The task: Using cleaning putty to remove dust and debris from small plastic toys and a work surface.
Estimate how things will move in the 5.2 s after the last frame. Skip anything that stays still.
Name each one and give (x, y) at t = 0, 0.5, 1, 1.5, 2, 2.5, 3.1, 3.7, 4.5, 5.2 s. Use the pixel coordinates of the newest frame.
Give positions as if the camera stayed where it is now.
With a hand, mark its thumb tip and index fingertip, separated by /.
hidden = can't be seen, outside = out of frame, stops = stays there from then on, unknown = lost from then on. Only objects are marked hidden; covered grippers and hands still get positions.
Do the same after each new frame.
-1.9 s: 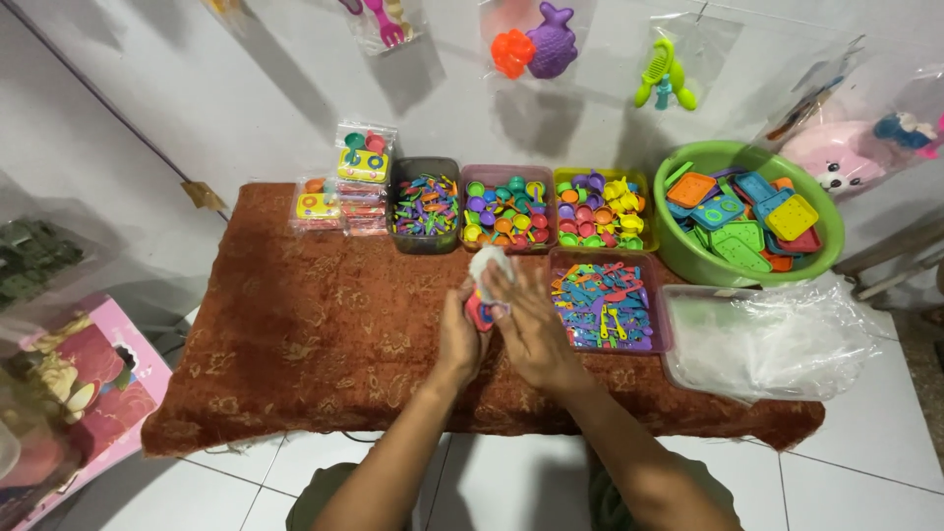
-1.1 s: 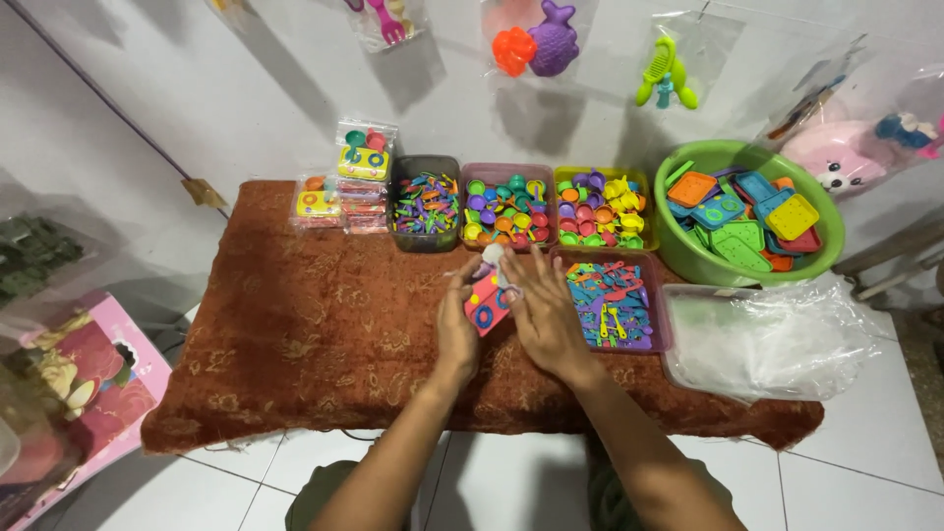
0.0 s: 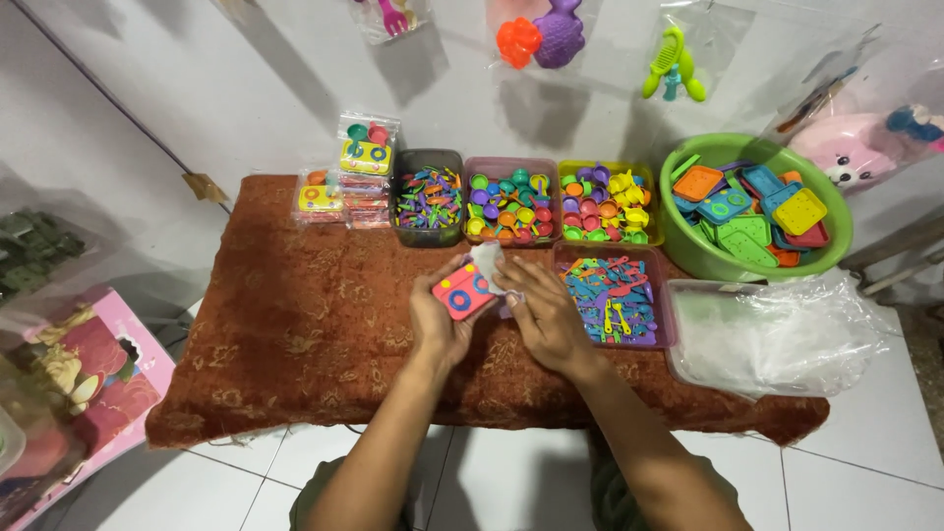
purple and white cleaning cloth: (490, 265) (484, 278) (485, 285) (466, 279) (491, 263) (478, 268) (498, 269) (508, 316) (514, 265) (513, 263)
pink toy stove: (463, 291) (449, 291) (466, 297) (438, 294) (481, 298) (456, 290) (482, 283) (474, 273) (510, 288) (502, 281)
left hand: (433, 272)/(458, 256) (440, 270)/(456, 255) (457, 273)/(477, 259) (420, 274)/(443, 257) (465, 269)/(475, 260) (430, 272)/(449, 256) (463, 270)/(478, 260) (456, 273)/(461, 258) (502, 293)/(505, 270) (505, 290)/(504, 267)
right hand: (511, 295)/(490, 280) (479, 329)/(456, 303) (486, 317)/(472, 306) (476, 322)/(456, 304) (498, 294)/(485, 264) (487, 308)/(472, 274) (509, 293)/(494, 261) (521, 276)/(511, 308) (523, 273)/(509, 299) (511, 282)/(496, 277)

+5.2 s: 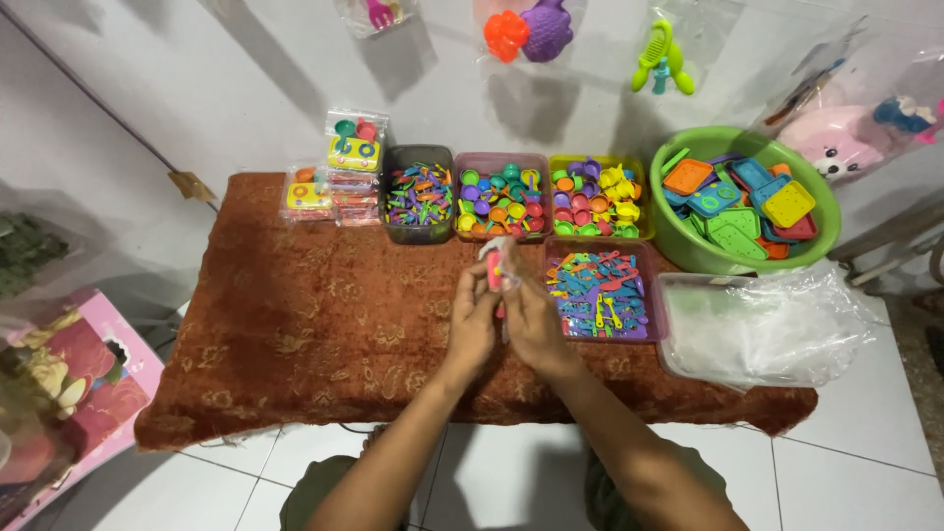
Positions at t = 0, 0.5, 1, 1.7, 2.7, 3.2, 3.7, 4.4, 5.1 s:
purple and white cleaning cloth: (506, 261) (469, 268) (516, 292) (484, 280) (484, 278) (486, 275) (497, 259) (499, 271) (519, 273)
pink toy stove: (496, 279) (445, 263) (477, 309) (452, 334) stops
small yellow toy pot: hidden hidden hidden hidden (476, 263) (490, 270) (504, 277) hidden hidden
left hand: (498, 288)/(497, 265) (440, 270)/(430, 252) (472, 317)/(465, 298) (470, 266)/(475, 294) (462, 259)/(468, 256) (443, 265)/(483, 265) (496, 273)/(490, 255) (485, 268)/(482, 263) (507, 283)/(501, 274)
right hand: (504, 280)/(489, 275) (483, 312)/(463, 296) (550, 257)/(543, 279) (611, 229)/(624, 232) (517, 302)/(511, 282) (494, 285)/(494, 284) (511, 261)/(496, 256) (499, 276)/(493, 258) (509, 281)/(506, 274)

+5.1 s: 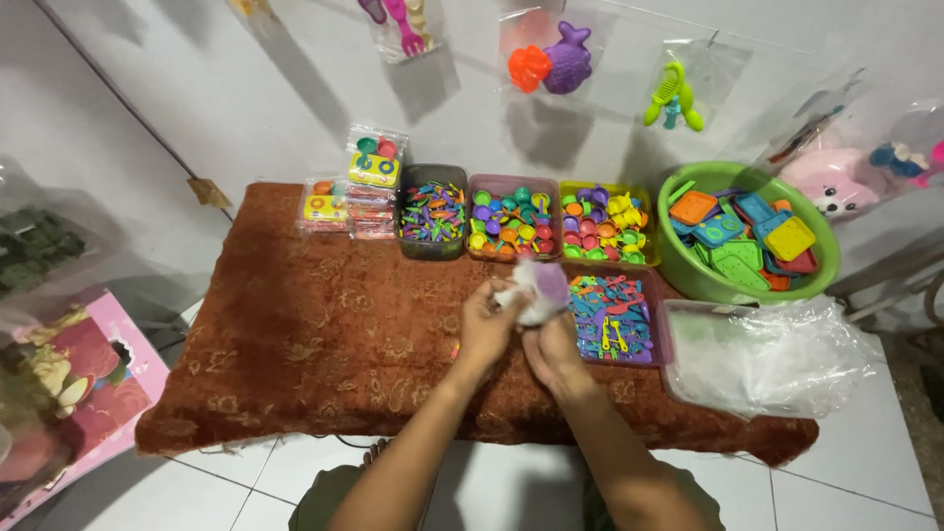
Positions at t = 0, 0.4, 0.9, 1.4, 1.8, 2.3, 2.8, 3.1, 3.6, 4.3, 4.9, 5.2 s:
purple and white cleaning cloth: (537, 289) (524, 283) (519, 288) (516, 288) (528, 288) (527, 286) (521, 283) (516, 293) (524, 286) (524, 313) (503, 314) (504, 310)
left hand: (524, 297)/(518, 289) (509, 292)/(500, 282) (503, 287)/(511, 288) (500, 283)/(510, 288) (517, 292)/(514, 283) (521, 289)/(520, 287) (508, 280)/(514, 287) (505, 301)/(479, 264) (522, 303)/(510, 270) (509, 310)/(523, 284) (496, 272)/(505, 305) (500, 275)/(499, 307)
right hand: (528, 296)/(525, 289) (525, 292)/(520, 284) (524, 294)/(514, 286) (521, 296)/(516, 293) (525, 301)/(518, 296) (533, 295)/(530, 267) (532, 290)/(520, 287) (539, 284)/(531, 290) (505, 317)/(507, 293) (523, 332)/(513, 302) (506, 338)/(494, 306) (506, 324)/(498, 306)

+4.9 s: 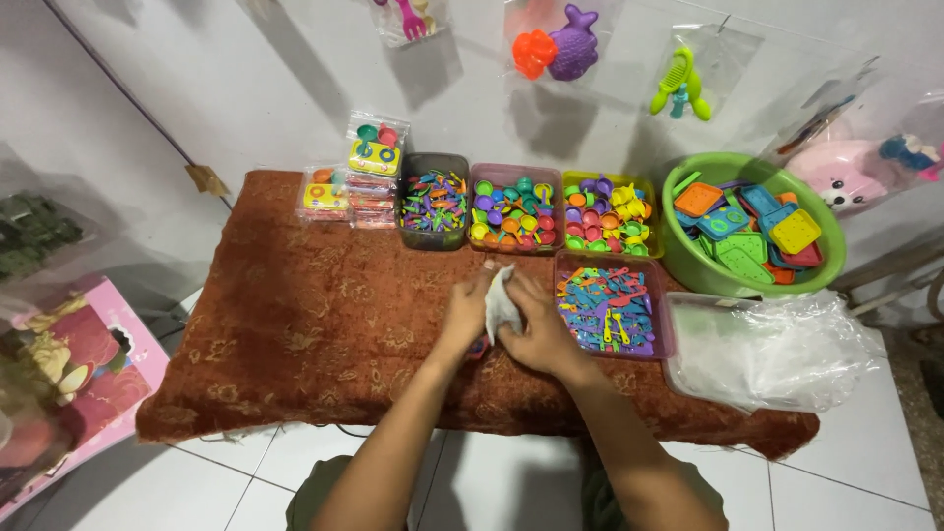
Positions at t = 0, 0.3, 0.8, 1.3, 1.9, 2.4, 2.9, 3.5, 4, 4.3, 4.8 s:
purple and white cleaning cloth: (501, 304) (503, 299) (505, 297) (508, 293) (528, 277) (523, 293) (521, 290) (512, 292) (495, 300) (499, 294) (558, 276)
small yellow toy pot: (500, 286) (496, 286) hidden hidden (511, 284) hidden hidden hidden hidden hidden (516, 313)
left hand: (495, 261)/(504, 295) (498, 265)/(497, 296) (491, 267)/(494, 289) (501, 276)/(499, 267) (515, 301)/(512, 271) (508, 308)/(514, 271) (501, 298)/(508, 270) (498, 281)/(509, 263) (502, 269)/(497, 308) (493, 277)/(499, 292) (521, 320)/(519, 305)
right hand: (505, 328)/(493, 295) (505, 313)/(496, 296) (510, 309)/(500, 293) (506, 290)/(509, 290) (527, 275)/(523, 292) (529, 281)/(529, 291) (527, 276)/(539, 270) (520, 282)/(527, 264) (499, 300)/(493, 288) (514, 297)/(510, 278) (589, 262)/(607, 230)

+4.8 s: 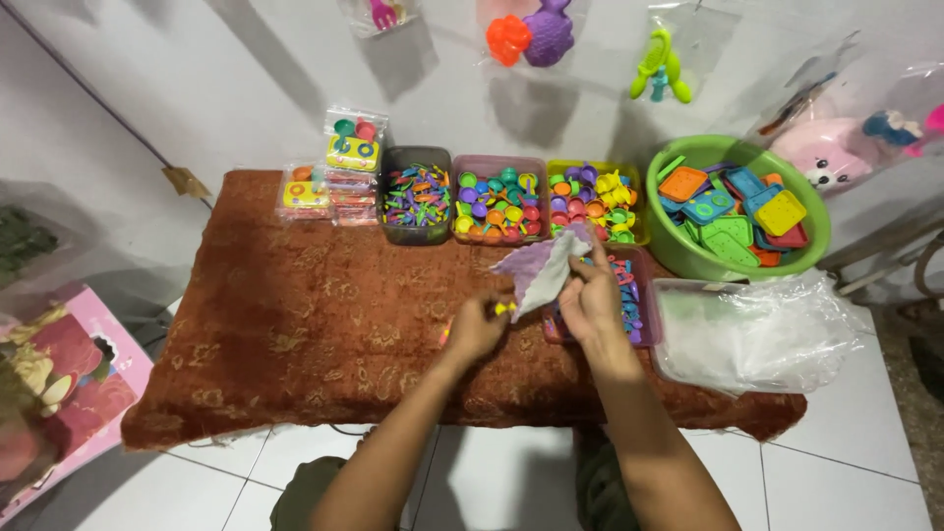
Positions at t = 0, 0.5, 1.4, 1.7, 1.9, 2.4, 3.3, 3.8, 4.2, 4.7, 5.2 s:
purple and white cleaning cloth: (543, 270) (518, 292) (428, 270) (430, 268) (431, 267) (436, 265) (482, 295) (492, 270) (488, 292) stops
small yellow toy pot: (501, 308) (498, 315) (491, 329) stops
small orange toy pan: hidden hidden (502, 238) (485, 236) (481, 237) (475, 219) (494, 273) (483, 275) hidden hidden hidden
left hand: (508, 316)/(506, 301) (477, 261)/(518, 270) (398, 248)/(409, 247) (400, 250)/(410, 245) (400, 250)/(412, 246) (411, 244)/(423, 248) (473, 274)/(471, 260) (458, 275)/(461, 256) (482, 279)/(472, 265) (477, 279)/(479, 267) (472, 286)/(485, 269)
right hand: (573, 255)/(590, 223) (548, 266)/(550, 238) (517, 229)/(516, 230) (495, 239)/(486, 228) (489, 240)/(483, 231) (479, 222)/(482, 215) (526, 309)/(513, 306) (504, 279)/(501, 260) (488, 283)/(490, 275) (496, 284)/(497, 280) (496, 285)/(499, 279)

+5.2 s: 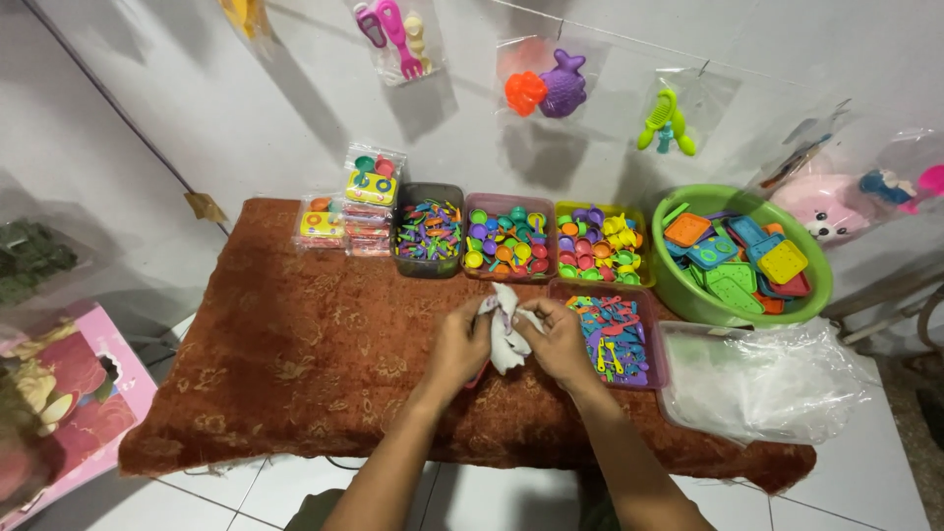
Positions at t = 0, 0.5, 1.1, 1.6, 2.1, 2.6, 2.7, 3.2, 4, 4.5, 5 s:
purple and white cleaning cloth: (504, 327) (501, 328) (505, 329) (504, 327) (509, 330) (509, 328) (510, 328) (509, 322) (512, 322) (512, 320) (517, 308)

